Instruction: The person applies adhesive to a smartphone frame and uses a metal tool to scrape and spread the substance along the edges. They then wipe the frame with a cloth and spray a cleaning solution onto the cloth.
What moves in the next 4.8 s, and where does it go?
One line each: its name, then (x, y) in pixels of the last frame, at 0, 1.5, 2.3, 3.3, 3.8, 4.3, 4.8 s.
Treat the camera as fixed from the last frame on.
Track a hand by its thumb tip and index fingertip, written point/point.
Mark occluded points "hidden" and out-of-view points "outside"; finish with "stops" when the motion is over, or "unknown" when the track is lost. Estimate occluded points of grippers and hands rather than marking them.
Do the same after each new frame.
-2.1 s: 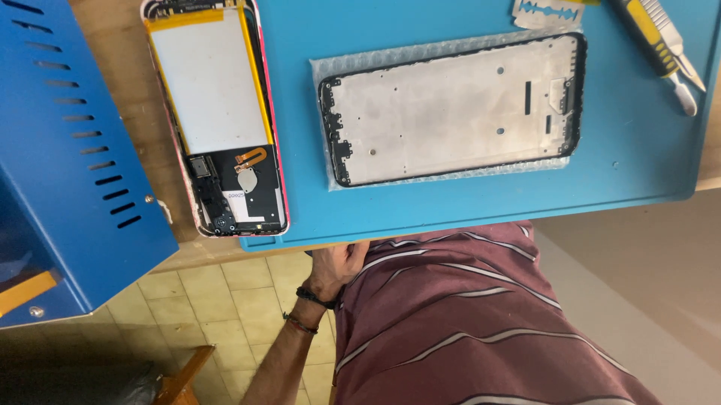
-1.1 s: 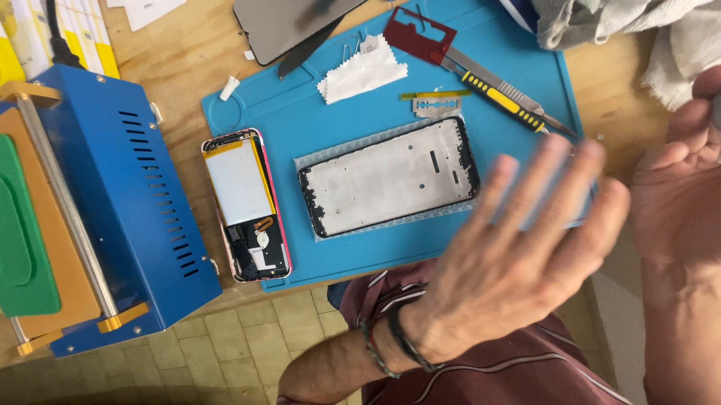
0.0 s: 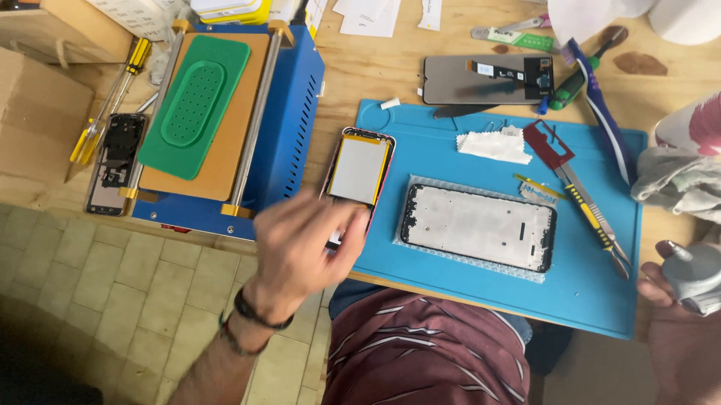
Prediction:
gray glue tube: (695, 277) (639, 234) (631, 235) (596, 243) (572, 289) (523, 319) (509, 340)
left hand: (365, 213)/(350, 230) (507, 222)/(498, 186) (510, 208)/(519, 196) (520, 241)/(517, 224) (493, 332)/(509, 311) (456, 322)/(459, 312) (456, 325)/(455, 311)
right hand: outside/(699, 254) (667, 247)/(643, 206) (666, 242)/(632, 209) (606, 255)/(592, 214) (575, 298)/(566, 268) (529, 312)/(525, 302) (508, 337)/(533, 343)

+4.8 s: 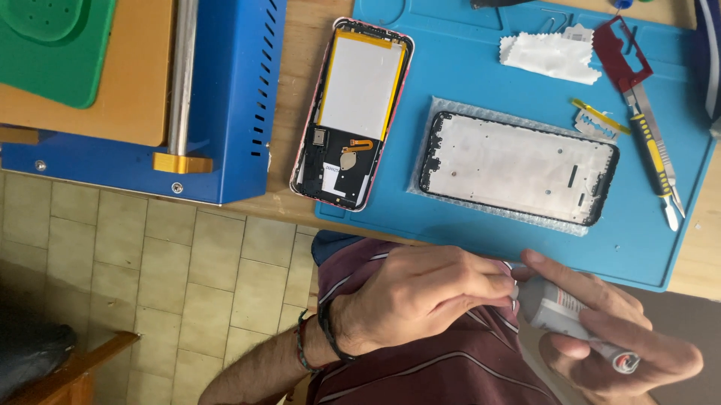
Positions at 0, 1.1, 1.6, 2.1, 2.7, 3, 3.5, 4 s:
black phone frame with silver plate: (518, 169) (518, 169) (518, 169) (518, 169) (518, 169) (503, 165) (500, 167) (507, 165)
left hand: (504, 302)/(508, 289) (444, 282)/(455, 287) (436, 274)/(452, 278) (490, 300)/(497, 306) (487, 301)/(496, 304) (471, 293)/(481, 296) (432, 272)/(469, 295) (462, 297)/(462, 299)

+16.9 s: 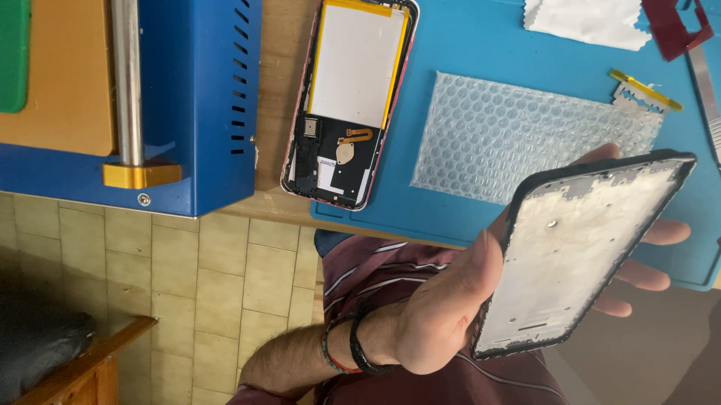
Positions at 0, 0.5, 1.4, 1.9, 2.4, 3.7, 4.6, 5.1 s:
black phone frame with silver plate: (572, 254) (575, 254) (504, 237) (518, 249) (523, 219) stops
metal scalpel: (707, 104) (707, 104) outside outside hidden (652, 219) (633, 223) (630, 219)
left hand: (479, 287)/(497, 243) (482, 281)/(501, 244) (426, 211)/(490, 192) (437, 220)/(576, 155) (467, 166)/(585, 152) (462, 242)/(465, 196) (469, 249)/(465, 198) (466, 199)/(512, 181)

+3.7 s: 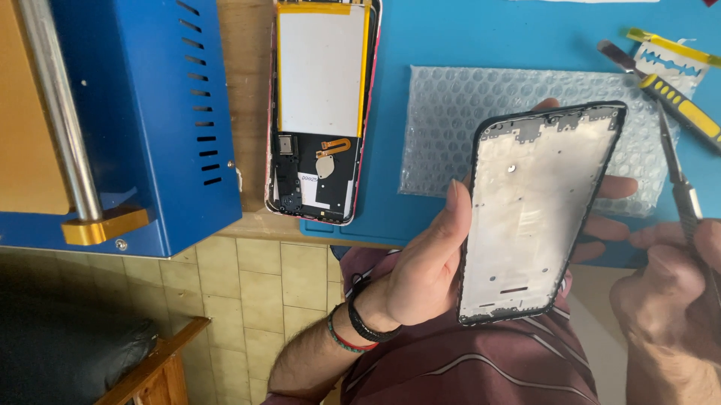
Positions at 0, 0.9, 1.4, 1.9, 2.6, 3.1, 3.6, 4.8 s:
metal scalpel: (687, 205) (648, 221) (635, 223) (635, 222) (647, 216) (648, 215) (638, 213) (662, 216)
left hand: (467, 242)/(462, 194) (475, 249)/(462, 197) (454, 202)/(513, 173) (454, 215)/(493, 176) (451, 181)/(594, 191) (451, 182)/(594, 189) (449, 180)/(587, 189) (453, 177)/(611, 178)
right hand: (684, 259)/(654, 261) (659, 236)/(646, 238) (642, 240)/(627, 219) (632, 232)/(628, 225) (633, 236)/(630, 221) (644, 231)/(637, 211) (644, 237)/(642, 228) (669, 214)/(645, 222)

